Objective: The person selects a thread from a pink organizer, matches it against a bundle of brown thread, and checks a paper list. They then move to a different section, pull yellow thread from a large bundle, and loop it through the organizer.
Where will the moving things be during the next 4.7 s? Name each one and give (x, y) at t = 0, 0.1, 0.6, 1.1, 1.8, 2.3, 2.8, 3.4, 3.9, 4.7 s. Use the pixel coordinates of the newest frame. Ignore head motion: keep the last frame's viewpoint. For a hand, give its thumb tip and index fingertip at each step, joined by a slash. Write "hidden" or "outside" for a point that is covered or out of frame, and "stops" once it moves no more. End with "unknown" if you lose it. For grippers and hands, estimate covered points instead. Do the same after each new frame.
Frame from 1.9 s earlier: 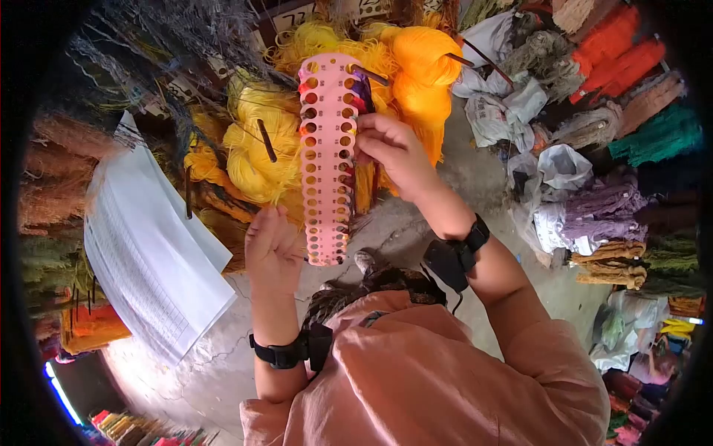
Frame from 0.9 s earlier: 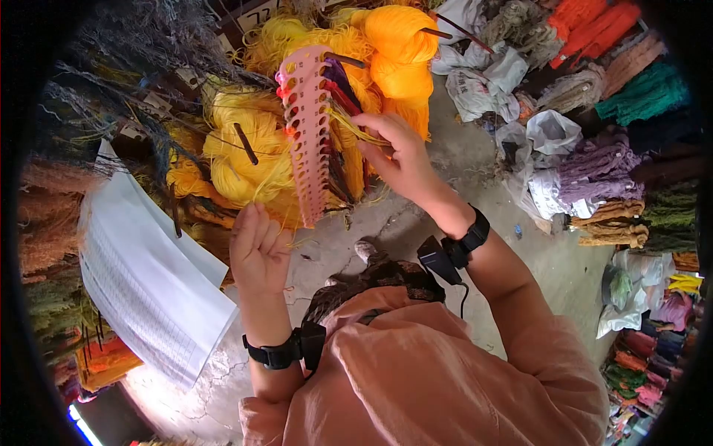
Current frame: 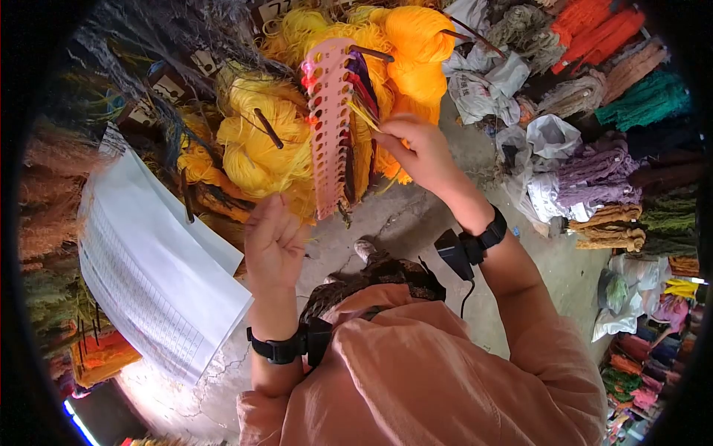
pink perforated thread organizer: (330, 125) (336, 125) (339, 108) stops
yellow thread strands: (363, 116) (373, 120) (356, 190) (383, 175) (375, 155) (366, 160) (377, 162) (383, 151) stops
left hand: (272, 199)/(283, 199) (283, 202)/(295, 202) (358, 231)/(373, 228) (340, 182)/(380, 179) (334, 140)/(387, 124) (335, 148)/(382, 136) (337, 148)/(374, 130) (377, 173)/(377, 120) (357, 155)/(379, 126) (357, 153)/(392, 143)
right hand: (384, 137)/(383, 128) (393, 134)/(396, 126) (368, 198)/(352, 207) (382, 212)/(377, 218) (388, 191)/(383, 197) (381, 184)/(369, 204) (399, 189)/(387, 195) (405, 183)/(416, 204) (401, 197)/(386, 201) (400, 187)/(390, 194)

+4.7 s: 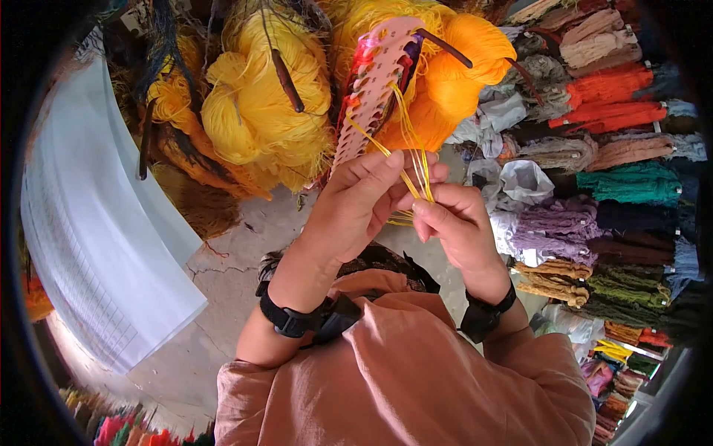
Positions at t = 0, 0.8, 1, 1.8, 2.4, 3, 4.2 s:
pink perforated thread organizer: (371, 91) (371, 91) (371, 91) (375, 72) (453, 195) (366, 288) (351, 333)
printed paper color list: (102, 223) (102, 223) (102, 223) (102, 223) (107, 208) (69, 289) (81, 266)
left hand: (388, 152)/(426, 154) (383, 139)/(430, 140) (383, 142)/(433, 143) (343, 130)/(339, 95) (163, 327)/(154, 303) (101, 392)/(105, 358) (79, 366)/(87, 335)
right hand: (418, 205)/(401, 208) (426, 208)/(410, 210) (426, 208)/(410, 209) (380, 130)/(388, 108) (453, 209)/(446, 192) (402, 285)/(398, 273) (374, 315)/(368, 281)

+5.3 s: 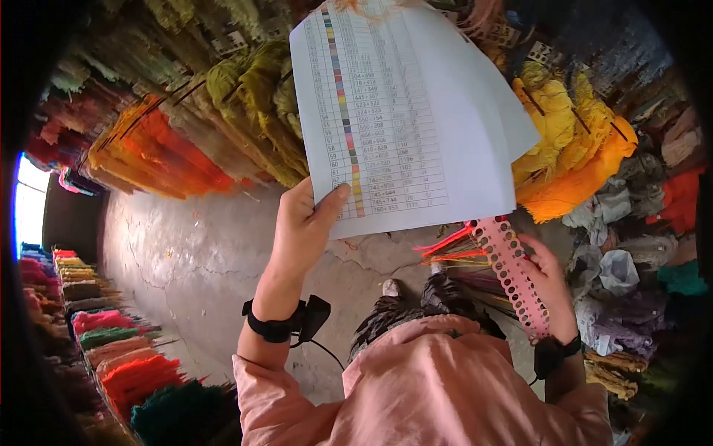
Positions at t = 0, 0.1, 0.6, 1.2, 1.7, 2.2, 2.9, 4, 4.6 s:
pink perforated thread organizer: (511, 273) (497, 275) (423, 241) (472, 212) (499, 168) (486, 145) (485, 133) stops
printed paper color list: (403, 120) (386, 127) (347, 94) (327, 75) (347, 65) (328, 78) (318, 84) (352, 74) (352, 74)
left hand: (345, 188)/(353, 177) (325, 196)/(335, 186) (307, 163)/(302, 150) (267, 93)/(268, 87) (301, 72)/(302, 69) (283, 97)/(274, 89) (276, 121)/(262, 105) (602, 212)/(606, 210) (595, 200)/(598, 198)
right hand: (523, 265)/(520, 239) (507, 265)/(502, 239) (434, 225)/(418, 201) (503, 216)/(498, 208) (515, 181)/(514, 177) (504, 154)/(503, 146) (563, 194)/(563, 189) (582, 172)/(578, 171) (586, 175)/(583, 176)

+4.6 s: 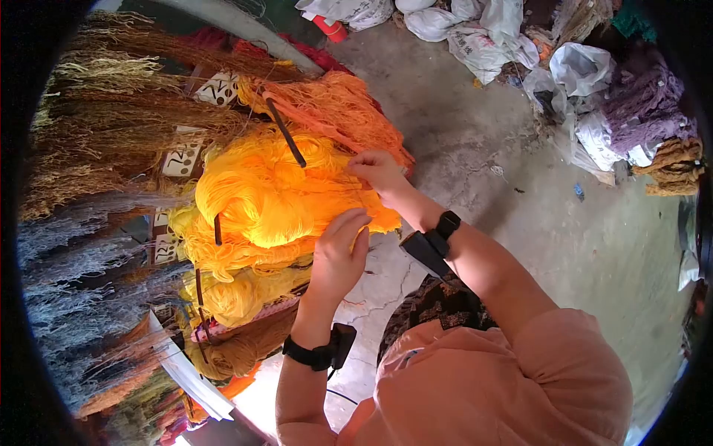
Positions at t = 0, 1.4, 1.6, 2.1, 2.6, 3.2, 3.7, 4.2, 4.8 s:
golden yellow thread strand: hidden (449, 233) (343, 394) outside outside outside (275, 380) (255, 358) (235, 332)
left hand: (363, 231)/(366, 218) (379, 347)/(383, 339) (366, 424)/(364, 410) outside outside (293, 434)/(287, 428) (277, 373)/(278, 366) (245, 339)/(237, 335) (248, 336)/(244, 330)
right hand: (349, 168)/(348, 172) (580, 271)/(581, 276) (381, 411)/(389, 408) outside unknown

